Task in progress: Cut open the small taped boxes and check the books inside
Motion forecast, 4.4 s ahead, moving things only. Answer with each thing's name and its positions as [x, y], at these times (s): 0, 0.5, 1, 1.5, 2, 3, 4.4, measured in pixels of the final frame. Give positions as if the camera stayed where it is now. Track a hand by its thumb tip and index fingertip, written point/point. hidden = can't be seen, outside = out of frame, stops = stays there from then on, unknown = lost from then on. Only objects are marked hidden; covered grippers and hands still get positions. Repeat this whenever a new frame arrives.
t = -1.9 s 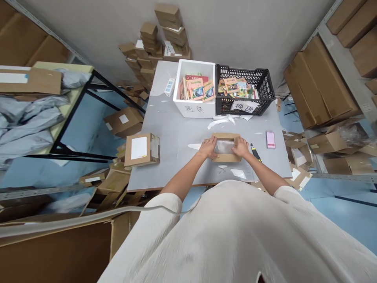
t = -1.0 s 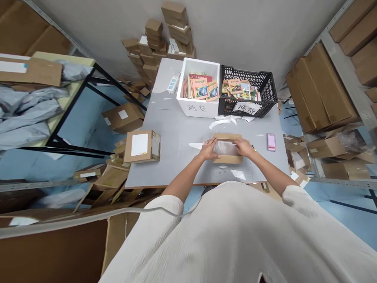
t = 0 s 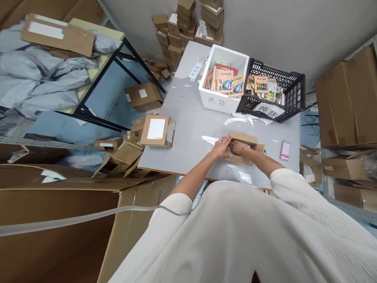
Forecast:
small cardboard box with long white label: [242, 149] [239, 149] [237, 147] [236, 147] [237, 146] [241, 139] [214, 125]
white wrapping sheet: [239, 149] [235, 150] [279, 133] [269, 153] [270, 153] [264, 156] [264, 156]
left hand: [231, 157]/[232, 136] [231, 157]/[232, 136] [231, 156]/[230, 135] [231, 157]/[229, 136] [230, 156]/[227, 136] [231, 155]/[231, 135] [226, 140]/[230, 128]

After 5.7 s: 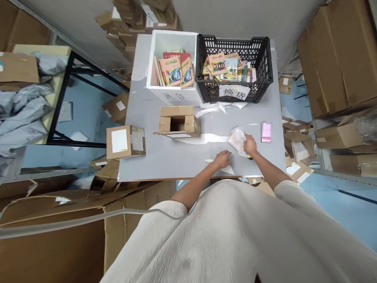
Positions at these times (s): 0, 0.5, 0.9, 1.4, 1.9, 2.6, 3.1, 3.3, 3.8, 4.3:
white wrapping sheet: [239, 141] [222, 141] [214, 147] [209, 146] [211, 149] [212, 152] [210, 152] [209, 152] [210, 152] [220, 150]
small orange picture book: hidden [223, 140] [216, 146] [216, 143] [213, 144] [213, 144] [215, 144] [215, 144] [217, 144] [225, 141]
left hand: [229, 160]/[231, 154] [218, 154]/[217, 146] [212, 155]/[208, 146] [207, 152]/[207, 144] [205, 159]/[207, 150] [204, 163]/[206, 154] [203, 163]/[206, 156] [204, 162]/[207, 156] [208, 160]/[210, 152] [218, 153]/[222, 146]
right hand: [245, 142]/[244, 136] [229, 140]/[229, 137] [223, 146]/[223, 141] [212, 149]/[210, 146] [222, 154]/[222, 149] [233, 148]/[234, 149] [223, 147]/[224, 145] [219, 147]/[223, 146] [224, 145]/[225, 145] [230, 143]/[232, 144]

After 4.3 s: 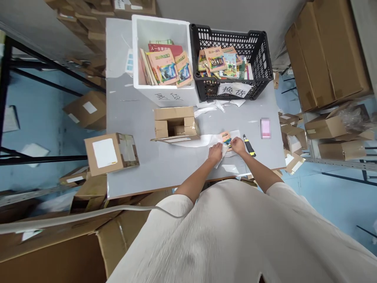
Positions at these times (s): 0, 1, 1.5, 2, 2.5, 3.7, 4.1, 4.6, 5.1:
white wrapping sheet: [223, 149] [221, 148] [217, 135] [176, 107] [175, 126] [171, 121] stops
small orange picture book: [227, 140] [238, 139] [238, 139] [238, 139] [238, 139] [238, 139] [238, 139] [235, 138] [235, 139]
left hand: [220, 152]/[223, 145] [218, 148]/[221, 147] [214, 136]/[218, 132] [173, 122]/[179, 119] [174, 134]/[177, 133] [170, 135]/[169, 125] [173, 138]/[174, 129] [208, 145]/[213, 138] [229, 152]/[232, 146]
right hand: [232, 142]/[233, 142] [227, 149]/[226, 145] [219, 133]/[217, 130] [182, 121]/[178, 117] [182, 132]/[179, 130] [197, 136]/[201, 127] [191, 138]/[193, 127] [227, 143]/[227, 138] [238, 148]/[236, 143]

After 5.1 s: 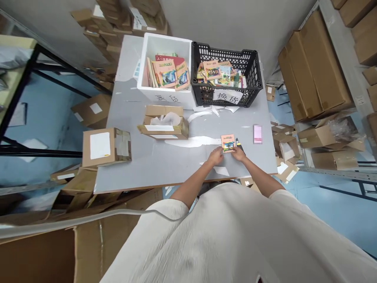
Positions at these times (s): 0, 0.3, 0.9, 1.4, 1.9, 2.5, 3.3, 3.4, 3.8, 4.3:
small orange picture book: [228, 143] [226, 143] [222, 147] [214, 145] [213, 147] [209, 138] [214, 132] [217, 130] [217, 108] [215, 70]
left hand: [221, 156]/[225, 150] [223, 162]/[225, 153] [218, 161]/[219, 154] [213, 149]/[213, 149] [208, 153]/[209, 152] [213, 141]/[212, 143] [211, 136]/[208, 137] [212, 137]/[209, 136] [214, 116]/[210, 115] [211, 103]/[208, 99]
right hand: [231, 152]/[229, 148] [229, 152]/[228, 149] [224, 152]/[225, 150] [221, 144]/[219, 145] [220, 152]/[219, 152] [215, 146]/[213, 145] [220, 139]/[222, 139] [221, 136]/[223, 137] [222, 114]/[224, 115] [218, 101]/[219, 99]

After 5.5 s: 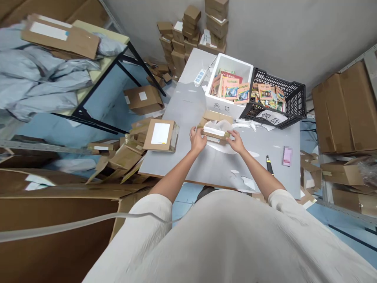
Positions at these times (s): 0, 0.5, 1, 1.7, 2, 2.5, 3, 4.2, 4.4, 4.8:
small cardboard box with long white label: [216, 129] [216, 129] [207, 121] [120, 109] [110, 124] [114, 171] stops
taped cardboard box with square white label: [161, 135] [161, 135] [161, 135] [161, 135] [161, 135] [163, 137] [172, 136] [245, 154] stops
left hand: [206, 137]/[204, 130] [206, 140]/[206, 130] [198, 141]/[194, 128] [118, 140]/[100, 126] [110, 151]/[97, 142] [141, 146]/[140, 138] [162, 147]/[160, 136] [237, 165]/[238, 158] [235, 163]/[235, 156] [235, 166]/[231, 155]
right hand: [225, 138]/[226, 131] [225, 138]/[228, 130] [218, 136]/[221, 125] [143, 127]/[146, 114] [126, 130]/[129, 121] [168, 132]/[170, 124] [175, 140]/[181, 129] [250, 161]/[252, 151] [251, 158]/[253, 149] [250, 152]/[249, 144]

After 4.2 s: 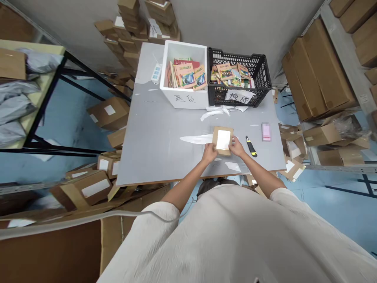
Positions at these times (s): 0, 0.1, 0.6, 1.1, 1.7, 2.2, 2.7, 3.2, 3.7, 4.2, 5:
taped cardboard box with square white label: [223, 141] [223, 140] [221, 142] [219, 143] [220, 134] [218, 143] [220, 136] [218, 142] [220, 137] [220, 140] [195, 138]
left hand: [216, 152]/[216, 146] [214, 152]/[213, 145] [215, 154]/[209, 144] [209, 143]/[203, 132] [207, 135]/[202, 129] [207, 140]/[203, 136] [208, 136]/[206, 135] [209, 145]/[205, 137] [209, 135]/[203, 129] [209, 142]/[205, 139] [187, 138]/[183, 134]
right hand: [229, 146]/[230, 135] [229, 143]/[230, 133] [227, 137]/[226, 129] [232, 143]/[234, 136] [232, 131]/[235, 129] [230, 139]/[232, 139] [231, 135]/[236, 131] [228, 143]/[232, 137] [229, 134]/[237, 129] [232, 140]/[233, 138] [206, 139]/[210, 136]

